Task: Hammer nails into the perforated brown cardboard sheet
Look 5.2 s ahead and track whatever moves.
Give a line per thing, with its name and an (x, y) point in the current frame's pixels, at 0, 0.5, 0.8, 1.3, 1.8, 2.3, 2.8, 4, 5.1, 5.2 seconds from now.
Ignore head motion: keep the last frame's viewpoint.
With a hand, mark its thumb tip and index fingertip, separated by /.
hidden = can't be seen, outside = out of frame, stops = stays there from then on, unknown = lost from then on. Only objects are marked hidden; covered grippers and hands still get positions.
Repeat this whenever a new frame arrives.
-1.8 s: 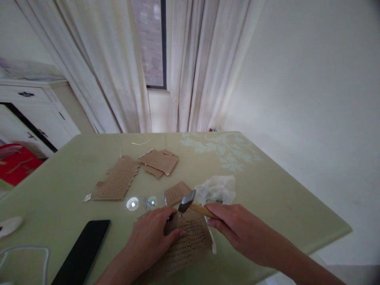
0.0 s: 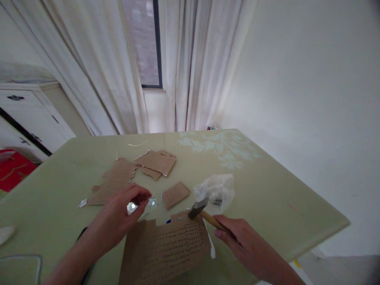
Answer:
wooden-handled hammer: (209, 218) (209, 218) (209, 219) (209, 219) (207, 210) (202, 210) (202, 214) (198, 217) (212, 214) (212, 213)
small steel nail: (150, 198) (181, 211) (182, 213) (182, 213) (183, 213) (184, 215) (183, 218) hidden (177, 219) (177, 219)
left hand: (148, 200)/(149, 201) (179, 209)/(181, 214) (180, 210)/(182, 216) (180, 211)/(184, 216) (180, 214)/(186, 218) (182, 215)/(187, 223) (182, 217)/(187, 224) (179, 231)/(180, 218) (142, 201)/(145, 204) (146, 198)/(149, 200)
right hand: (214, 228)/(211, 233) (213, 229)/(208, 230) (214, 230)/(208, 229) (214, 231)/(210, 232) (215, 223)/(208, 221) (212, 222)/(210, 225) (213, 224)/(207, 224) (208, 227)/(203, 227) (217, 226)/(211, 225) (215, 223)/(210, 221)

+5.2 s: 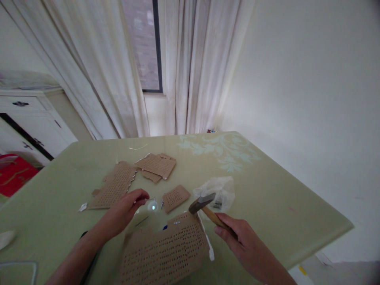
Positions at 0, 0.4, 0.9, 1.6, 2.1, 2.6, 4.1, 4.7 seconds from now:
wooden-handled hammer: (211, 216) (208, 215) (208, 218) (206, 210) (199, 214) (201, 215) (206, 210) (206, 221)
small steel nail: (149, 199) (181, 213) (181, 215) (182, 214) (180, 218) (182, 220) (184, 228) (184, 228)
left hand: (146, 201)/(149, 203) (179, 215)/(181, 219) (180, 216)/(182, 220) (180, 217)/(184, 222) (179, 220)/(184, 226) (180, 221)/(186, 227) (182, 246)/(184, 223) (189, 246)/(187, 226)
right hand: (215, 226)/(210, 224) (211, 226)/(206, 228) (210, 228)/(205, 227) (213, 222)/(208, 222) (210, 224)/(211, 229) (210, 225)/(207, 228) (211, 219)/(208, 221) (217, 235)/(210, 233)

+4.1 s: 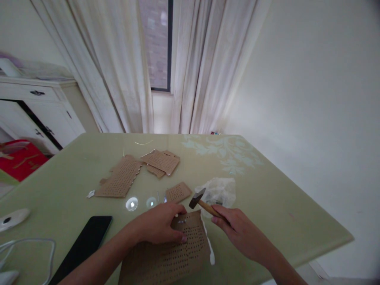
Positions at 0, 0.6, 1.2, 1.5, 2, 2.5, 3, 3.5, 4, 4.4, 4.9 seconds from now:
wooden-handled hammer: (207, 207) (208, 217) (207, 222) (213, 217) (216, 216) (215, 220) stops
small steel nail: (159, 196) (159, 196) (159, 196) (159, 196) (158, 193) (183, 207) (191, 216) (191, 214) (193, 217) stops
left hand: (183, 239)/(185, 218) (189, 240)/(188, 221) (188, 239)/(186, 221) (186, 235)/(187, 216) (153, 194)/(158, 195) (177, 205)/(179, 209) (185, 216)/(191, 219) (185, 214)/(194, 213) (187, 217)/(195, 219) stops
right hand: (212, 216)/(208, 218) (217, 230)/(211, 228) (213, 233)/(206, 236) (217, 229)/(212, 231) (220, 227)/(211, 222) (218, 229)/(214, 233) (218, 231)/(215, 238) (217, 232)/(212, 235) (216, 232)/(212, 235) (216, 233)/(213, 237) (219, 231)/(214, 234)

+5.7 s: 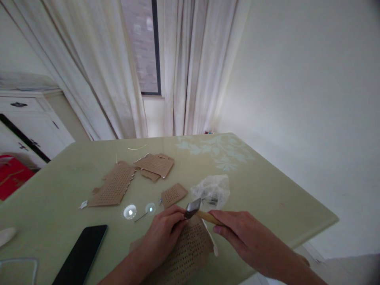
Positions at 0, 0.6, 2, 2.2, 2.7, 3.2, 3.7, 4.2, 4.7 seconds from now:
wooden-handled hammer: (204, 215) (205, 214) (203, 219) (203, 220) (209, 211) (216, 218) stops
small steel nail: (186, 219) hidden hidden hidden (179, 223) stops
small steel nail: (140, 218) (140, 218) (140, 218) (140, 218) (142, 216) (143, 214) (179, 215) stops
left hand: (184, 219)/(188, 229) (191, 232)/(187, 231) (187, 281)/(187, 229) (186, 281)/(186, 230) (164, 233)/(166, 209) (141, 214)/(140, 218) (177, 212)/(180, 217) (181, 215)/(184, 221) (180, 214)/(184, 221)
right hand: (213, 227)/(206, 226) (215, 225)/(206, 218) (213, 229)/(206, 230) (211, 230)/(205, 232) (210, 218)/(206, 220) (219, 227)/(210, 225) stops

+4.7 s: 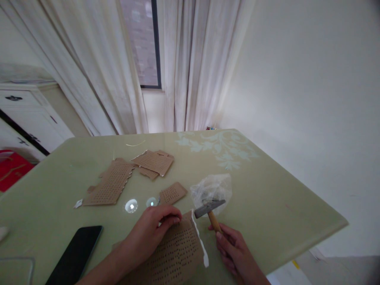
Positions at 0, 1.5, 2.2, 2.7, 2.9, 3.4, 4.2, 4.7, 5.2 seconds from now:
wooden-handled hammer: (214, 221) (198, 220) (202, 215) (197, 220) (198, 221) (219, 215) (216, 218) stops
small steel nail: (158, 203) (158, 203) (158, 203) (158, 203) (158, 203) (160, 200) (156, 191) (182, 217) (184, 220)
left hand: (178, 217)/(182, 224) (178, 220)/(181, 230) (179, 233)/(185, 223) (180, 256)/(180, 227) (180, 258)/(182, 225) (158, 200)/(161, 190) (163, 194)/(163, 197) (181, 218)/(183, 222) (182, 220)/(184, 226)
right hand: (217, 231)/(210, 228) (208, 231)/(202, 228) (212, 227)/(202, 221) (205, 232)/(199, 228) (206, 232)/(201, 232) (223, 224)/(214, 223) (220, 228)/(212, 227) stops

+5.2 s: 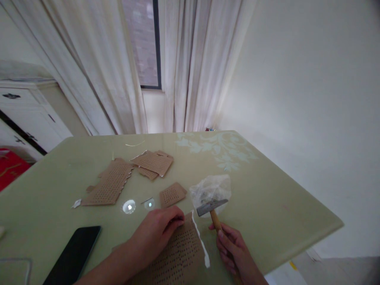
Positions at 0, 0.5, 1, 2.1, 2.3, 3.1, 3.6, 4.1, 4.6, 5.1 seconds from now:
wooden-handled hammer: (216, 220) (213, 211) (204, 220) (198, 223) (211, 215) (215, 219) (215, 220) (213, 217) (201, 223) (200, 223)
small steel nail: (147, 200) (147, 200) (147, 200) (147, 200) (147, 200) (180, 215) (185, 220) (185, 221) (183, 224) hidden
left hand: (181, 221)/(184, 227) (183, 222)/(186, 230) (180, 222)/(185, 231) (185, 254)/(183, 223) (178, 238)/(177, 216) (180, 212)/(180, 214) (185, 219)/(185, 223) (184, 221)/(188, 227) (182, 224)/(188, 231) (182, 248)/(184, 223)
right hand: (218, 229)/(209, 228) (219, 224)/(213, 221) (214, 232)/(208, 231) (208, 235)/(203, 235) (212, 226)/(209, 229) (218, 226)/(210, 226) (219, 228)/(210, 227) (219, 230)/(215, 228) (213, 234)/(209, 233) (215, 234)/(210, 235)

